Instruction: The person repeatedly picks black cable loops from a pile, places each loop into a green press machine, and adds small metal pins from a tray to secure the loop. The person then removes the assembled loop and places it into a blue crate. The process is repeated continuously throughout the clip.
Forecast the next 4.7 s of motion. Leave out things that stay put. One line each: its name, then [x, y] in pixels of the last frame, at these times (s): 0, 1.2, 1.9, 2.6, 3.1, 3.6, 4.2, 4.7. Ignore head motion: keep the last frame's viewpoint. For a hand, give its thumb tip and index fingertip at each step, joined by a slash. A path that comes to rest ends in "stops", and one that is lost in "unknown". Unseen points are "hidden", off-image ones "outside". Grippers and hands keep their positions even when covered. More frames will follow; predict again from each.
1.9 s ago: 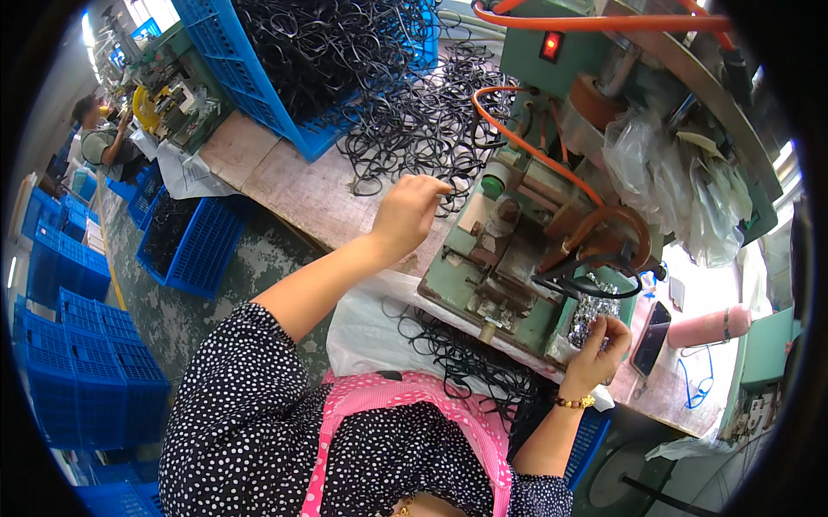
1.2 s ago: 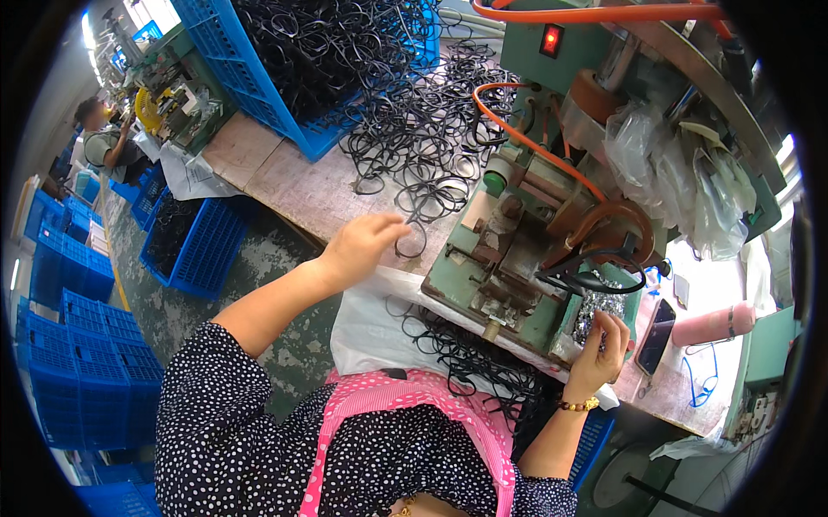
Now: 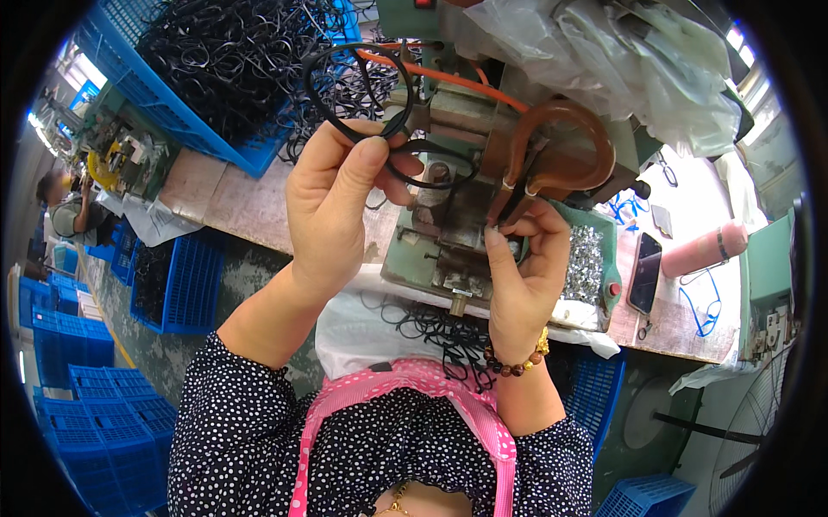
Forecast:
black plastic eyeglass frame: [392, 127] [522, 225] [543, 228] [543, 228] [543, 228] hidden hidden hidden
black plastic eyeglass frame: hidden hidden hidden [373, 182] [384, 184] [422, 308] [384, 145] [495, 239]
left hand: [370, 143]/[388, 128] [494, 249]/[492, 231] [416, 217]/[419, 198] [358, 178]/[351, 173] [363, 196]/[366, 189] [411, 331]/[425, 311] [372, 149]/[390, 127] [476, 255]/[483, 238]
right hand: [489, 236]/[523, 202] [615, 274]/[633, 255] [563, 265]/[568, 260] [584, 266]/[584, 261] [576, 270]/[575, 257] [575, 268]/[573, 258] [487, 235]/[523, 198] [553, 247]/[569, 220]

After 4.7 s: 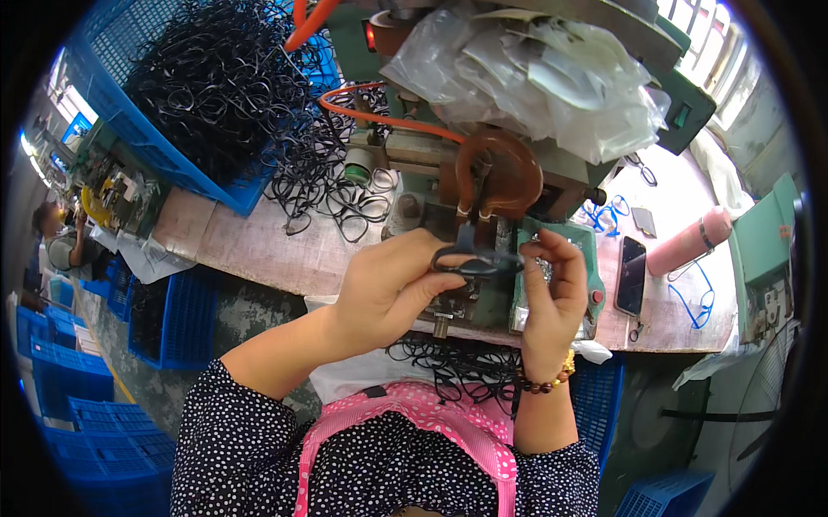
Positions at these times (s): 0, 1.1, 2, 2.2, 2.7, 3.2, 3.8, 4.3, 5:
black plastic eyeglass frame: [474, 261] [485, 250] [550, 240] [550, 240] hidden hidden hidden hidden hidden
black plastic eyeglass frame: hidden hidden hidden [314, 210] [357, 217] [338, 237] [376, 175] [411, 246] [480, 257]
left hand: [447, 278]/[452, 261] [459, 277]/[454, 257] [282, 195]/[283, 199] [281, 184]/[285, 192] [333, 214]/[332, 222] [310, 216]/[310, 210] [363, 187]/[366, 169] [414, 263]/[411, 238] [462, 283]/[461, 261]
right hand: [527, 263]/[540, 235] [542, 276]/[553, 256] [560, 273]/[565, 272] [571, 274]/[573, 266] [566, 273]/[568, 259] [564, 285]/[564, 276] [466, 256]/[497, 221] [471, 256]/[497, 216] [575, 294]/[575, 277]

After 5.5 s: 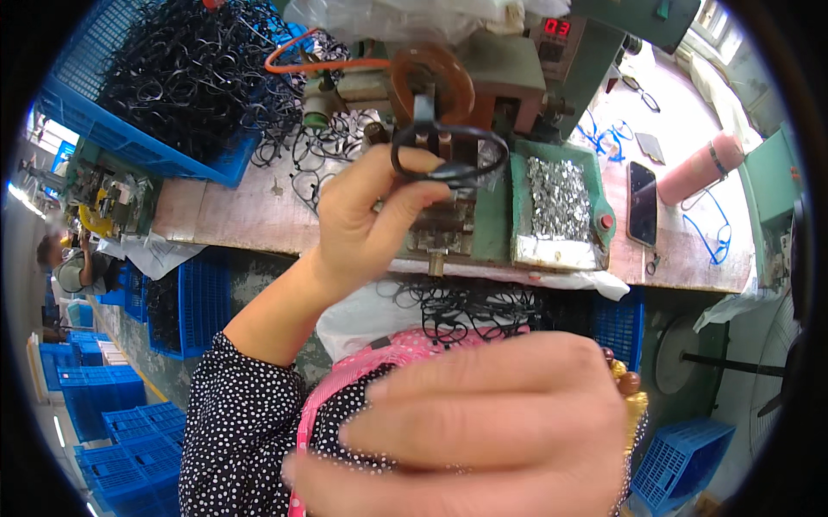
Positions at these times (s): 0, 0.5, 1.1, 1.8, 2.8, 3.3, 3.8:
black plastic eyeglass frame: [448, 155] [444, 155] [523, 165] hidden hidden hidden hidden
black plastic eyeglass frame: [313, 194] [313, 194] [355, 193] [354, 158] [318, 117] [445, 164] [488, 185]
left hand: [431, 188]/[431, 169] [403, 205]/[403, 167] [325, 207]/[325, 180] [341, 178]/[339, 166] [296, 130]/[306, 108] [410, 193]/[419, 179] [451, 211]/[439, 179]
right hand: [383, 473]/[347, 478] [549, 228]/[558, 216] [574, 206]/[576, 199] [573, 209]/[570, 203] [447, 184]/[485, 134] [501, 191]/[523, 144] [583, 211]/[587, 196]

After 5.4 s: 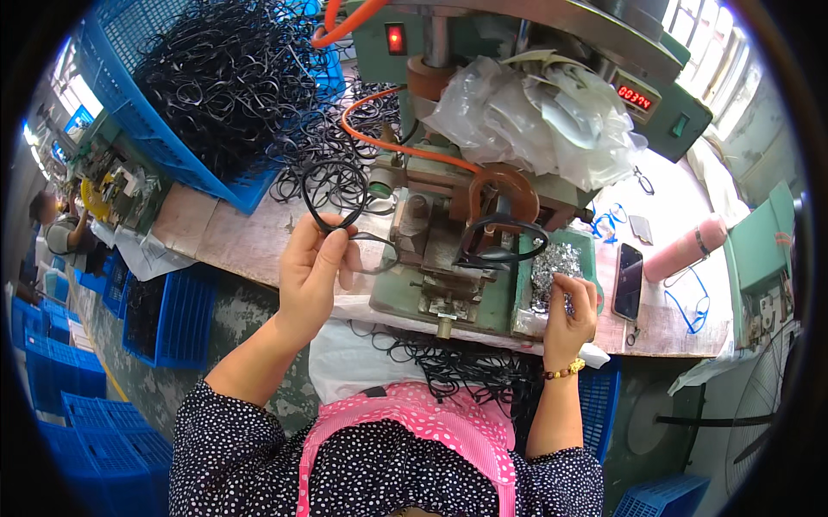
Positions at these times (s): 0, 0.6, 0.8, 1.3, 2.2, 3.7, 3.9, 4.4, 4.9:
black plastic eyeglass frame: [348, 225] [373, 213] [370, 175] [378, 175] [489, 235] [524, 252] [524, 252] [499, 246] hidden
black plastic eyeglass frame: hidden hidden hidden hidden hidden [330, 159] [314, 156] [403, 204] [372, 163]
left hand: [339, 236]/[348, 230] [361, 234]/[374, 217] [356, 193]/[368, 171] [359, 187]/[372, 166] [463, 269]/[465, 252] [329, 159]/[327, 151] [311, 150]/[308, 153] [374, 223]/[390, 200] [353, 174]/[371, 166]
right hand: [558, 288]/[558, 281] [524, 267]/[525, 250] [482, 263]/[498, 235] [465, 261]/[498, 225] [569, 276]/[581, 250] [565, 284]/[565, 278] [565, 287]/[565, 283] [524, 264]/[531, 250] [465, 256]/[496, 218]

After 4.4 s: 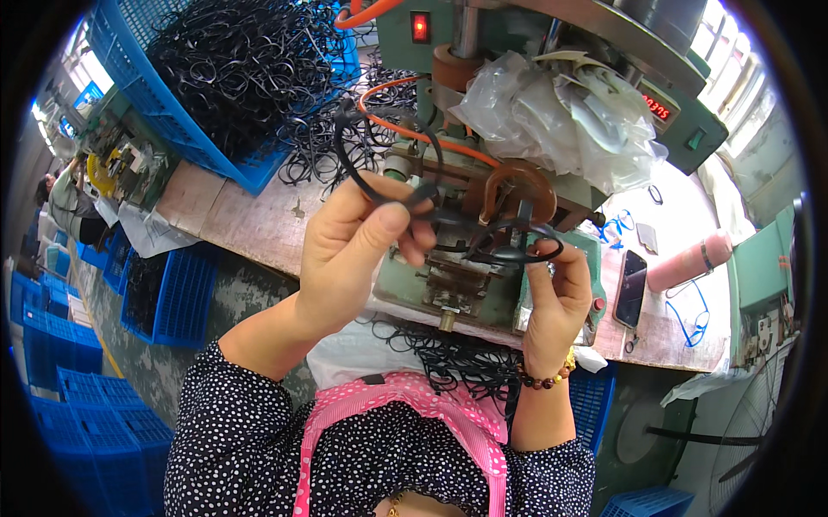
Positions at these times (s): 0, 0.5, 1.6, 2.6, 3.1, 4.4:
black plastic eyeglass frame: [414, 194] [385, 151] [496, 254] [533, 243] [533, 243] hidden
black plastic eyeglass frame: hidden hidden hidden hidden [334, 162] [379, 163]
left hand: [387, 210]/[404, 188] [368, 160]/[387, 153] [480, 272]/[476, 248] [321, 176]/[332, 158] [323, 167]/[321, 162] [360, 173]/[377, 155]
right hand: [531, 262]/[539, 249] [474, 250]/[507, 214] [591, 285]/[596, 274] [568, 282]/[570, 275] [570, 283]/[570, 276] [489, 255]/[515, 227]

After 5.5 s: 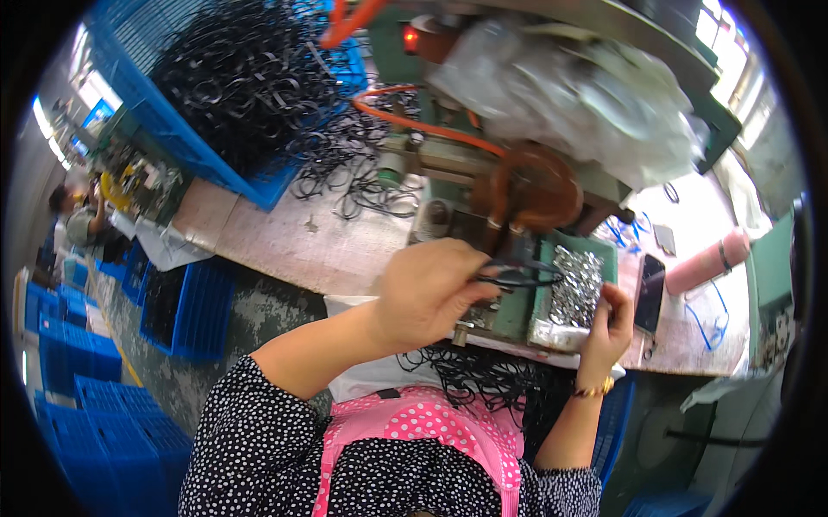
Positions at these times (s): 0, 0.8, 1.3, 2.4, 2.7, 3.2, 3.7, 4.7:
black plastic eyeglass frame: [515, 274] [546, 262] [546, 262] hidden hidden hidden hidden hidden
black plastic eyeglass frame: hidden [384, 202] [363, 191] [380, 175] [406, 237] [483, 257] [519, 264] [556, 255]
left hand: [492, 293]/[489, 268] [379, 213]/[377, 192] [356, 200]/[360, 187] [362, 187]/[382, 169] [405, 244]/[422, 228] [471, 278]/[477, 261] [492, 292]/[490, 266] [352, 190]/[350, 190]
right hand: [603, 295]/[608, 282] [585, 293]/[589, 290] [582, 293]/[583, 286] [488, 272]/[516, 235] [489, 269]/[522, 227] [612, 292]/[629, 269] [573, 302]/[582, 286] [582, 294]/[581, 286]

